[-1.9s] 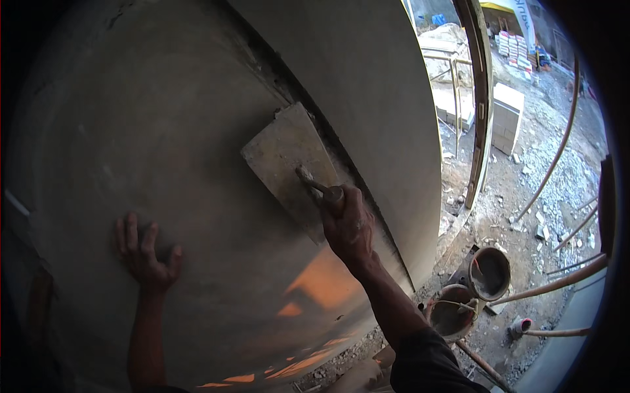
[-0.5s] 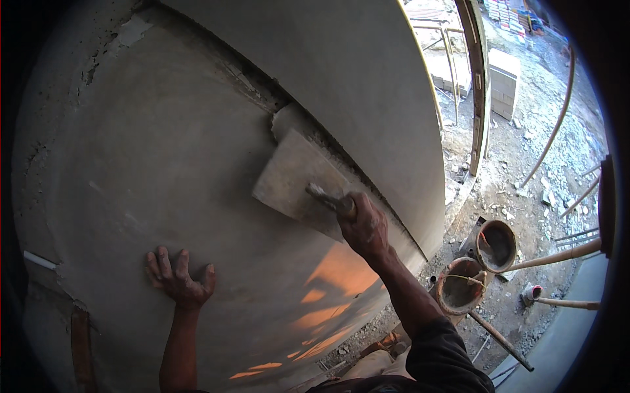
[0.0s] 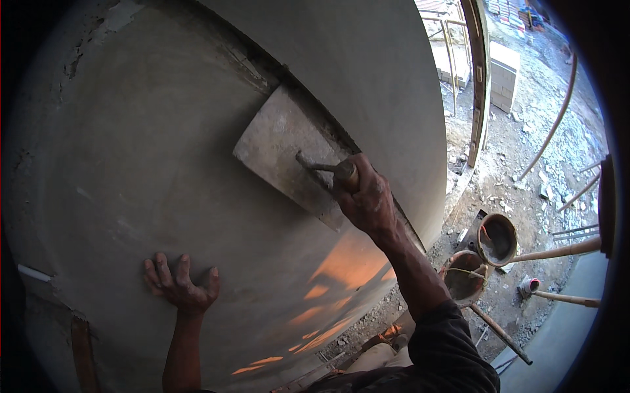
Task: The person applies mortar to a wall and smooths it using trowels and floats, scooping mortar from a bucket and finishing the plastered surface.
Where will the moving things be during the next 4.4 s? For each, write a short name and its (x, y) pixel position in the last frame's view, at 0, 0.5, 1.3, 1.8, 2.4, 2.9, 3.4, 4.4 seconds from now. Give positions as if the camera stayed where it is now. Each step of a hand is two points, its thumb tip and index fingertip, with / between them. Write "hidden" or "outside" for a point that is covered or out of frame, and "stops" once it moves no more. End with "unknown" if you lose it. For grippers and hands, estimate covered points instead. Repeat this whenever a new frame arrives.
rectangular steel plastering float: (293, 157) (272, 156) (278, 183) (259, 148) (285, 151) (304, 200) (253, 169) (258, 124)
right hand: (338, 182)/(345, 170) (320, 187)/(331, 175) (329, 202)/(330, 196) (316, 174)/(322, 160) (328, 182)/(335, 170) (318, 222)/(330, 218) (269, 202)/(285, 198) (302, 152)/(314, 141)

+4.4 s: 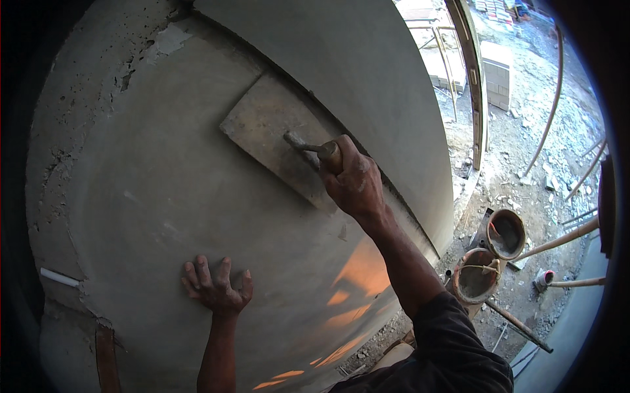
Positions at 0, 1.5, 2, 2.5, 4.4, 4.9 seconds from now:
rectangular steel plastering float: (285, 140) (310, 155) (358, 202) (316, 177) (375, 324) (365, 347)
round-tipped mortar trowel: hidden hidden hidden hidden (484, 266) (476, 277)
left hand: (244, 271)/(224, 257) (243, 274)/(223, 261) (241, 271)/(220, 258) (241, 271)/(220, 258) (368, 333)/(366, 336) (361, 356)/(357, 358)
right hand: (324, 162)/(333, 152) (351, 186)/(357, 172) (379, 224)/(386, 217) (351, 199)/(354, 191) (492, 277)/(493, 275) (484, 276)/(492, 265)

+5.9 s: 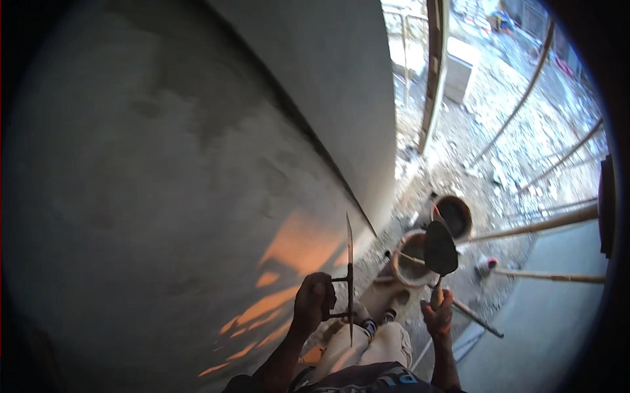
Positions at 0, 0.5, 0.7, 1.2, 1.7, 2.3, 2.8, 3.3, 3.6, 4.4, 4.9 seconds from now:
rectangular steel plastering float: (348, 282) (257, 321) (259, 327) (265, 320) (271, 315) (273, 316) (274, 314) (275, 313) (275, 314) (281, 318) (281, 319)
round-tipped mortar trowel: (440, 255) (253, 179) (232, 118) (209, 102) (213, 104) (220, 110) (222, 113) (209, 117) (213, 112) (205, 103) (192, 107)
left hand: (315, 284)/(324, 278) (230, 328)/(238, 321) (234, 334)/(241, 329) (241, 328)/(248, 325) (247, 322)/(254, 320) (248, 324)/(255, 319) (249, 321)/(256, 316) (249, 320)/(256, 315) (252, 322)/(258, 317) (254, 325)/(261, 320) (257, 324)/(262, 320)
right hand: (422, 305)/(437, 294) (298, 235)/(310, 209) (276, 182)/(293, 160) (269, 157)/(285, 135) (274, 156)/(289, 136) (276, 166)/(291, 147) (275, 172)/(290, 151) (271, 169)/(286, 151) (268, 171)/(283, 154) (256, 169)/(277, 153) (252, 169)/(271, 151)

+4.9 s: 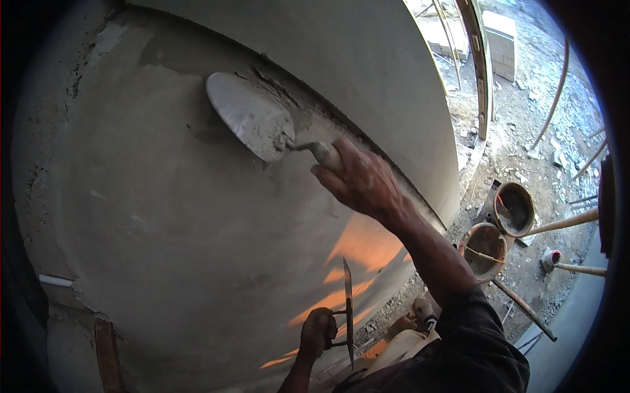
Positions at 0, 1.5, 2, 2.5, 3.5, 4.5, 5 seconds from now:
rectangular steel plastering float: (348, 312) (328, 331) (329, 323) (326, 322) (322, 320) (324, 321) (324, 302)
round-tipped mortar trowel: (258, 122) (257, 143) (279, 128) (315, 163) (303, 136) (326, 152) (414, 252)
left hand: (323, 315)/(330, 312) (305, 324)/(311, 322) (306, 323)/(314, 320) (305, 321)/(312, 318) (299, 319)/(307, 317) (303, 320)/(310, 318) (299, 298)/(311, 298)
right hand: (320, 174)/(336, 156) (255, 218)/(281, 208) (302, 190)/(324, 185) (306, 224)/(325, 219) (318, 203)/(338, 197) (337, 206)/(354, 198) (418, 292)/(431, 282)

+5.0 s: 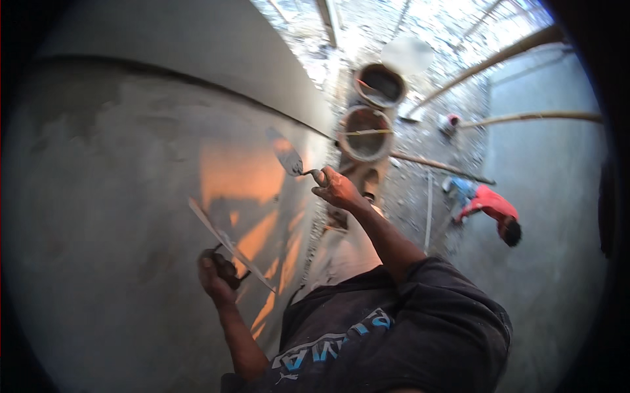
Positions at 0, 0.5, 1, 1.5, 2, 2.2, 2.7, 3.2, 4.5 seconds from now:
rectangular steel plastering float: (230, 248) (304, 207) (337, 180) (329, 191) (281, 235) (240, 256) (142, 297) (110, 298) (117, 298)
round-tipped mortar trowel: (289, 157) (373, 164) (360, 143) (361, 150) (349, 169) (246, 147) hidden hidden hidden
left hand: (206, 257)/(217, 251) (296, 211)/(294, 213) (337, 187)/(333, 188) (329, 200)/(325, 201) (283, 250)/(270, 248) (244, 272)/(231, 272) (140, 318)/(134, 317) (121, 318)/(120, 315) (116, 318)/(117, 314)
right hand: (315, 192)/(323, 176) (386, 181)/(390, 178) (369, 160)/(371, 160) (379, 161)/(385, 168) (366, 190)/(361, 184) (295, 188)/(288, 167) (52, 154)/(54, 118) (43, 129)/(48, 106) (56, 125)/(57, 103)

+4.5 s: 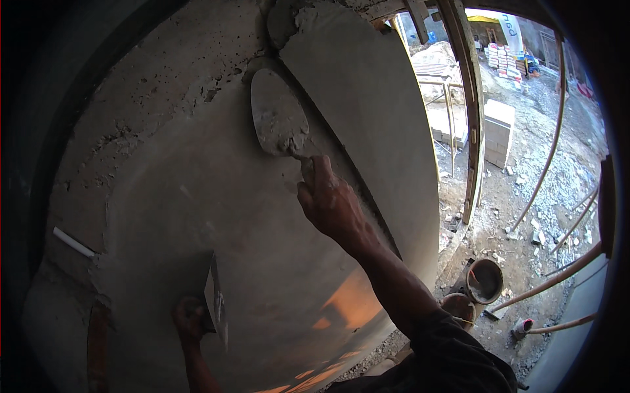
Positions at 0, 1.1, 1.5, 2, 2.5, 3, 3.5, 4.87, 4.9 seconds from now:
rectangular steel plastering float: (213, 299) (208, 303) (207, 302) (211, 299) (208, 302) (202, 304) (207, 303) (192, 303) (196, 305)
round-tipped mortar trowel: (282, 121) (299, 147) (334, 197) (318, 189) (208, 130) (333, 185) (316, 179) (348, 266) (349, 273)
left hand: (200, 308)/(196, 304) (193, 310)/(190, 303) (192, 308)/(190, 302) (195, 307)/(194, 301) (192, 309)/(190, 302) (186, 308)/(186, 299) (190, 310)/(187, 300) (182, 312)/(173, 300) (184, 315)/(175, 302)
right hand: (306, 188)/(315, 174) (311, 205)/(324, 198) (340, 244)/(349, 238) (316, 246)/(325, 234) (238, 212)/(245, 199) (340, 235)/(348, 226) (329, 232)/(341, 224) (359, 295)/(365, 288) (363, 304)/(370, 295)

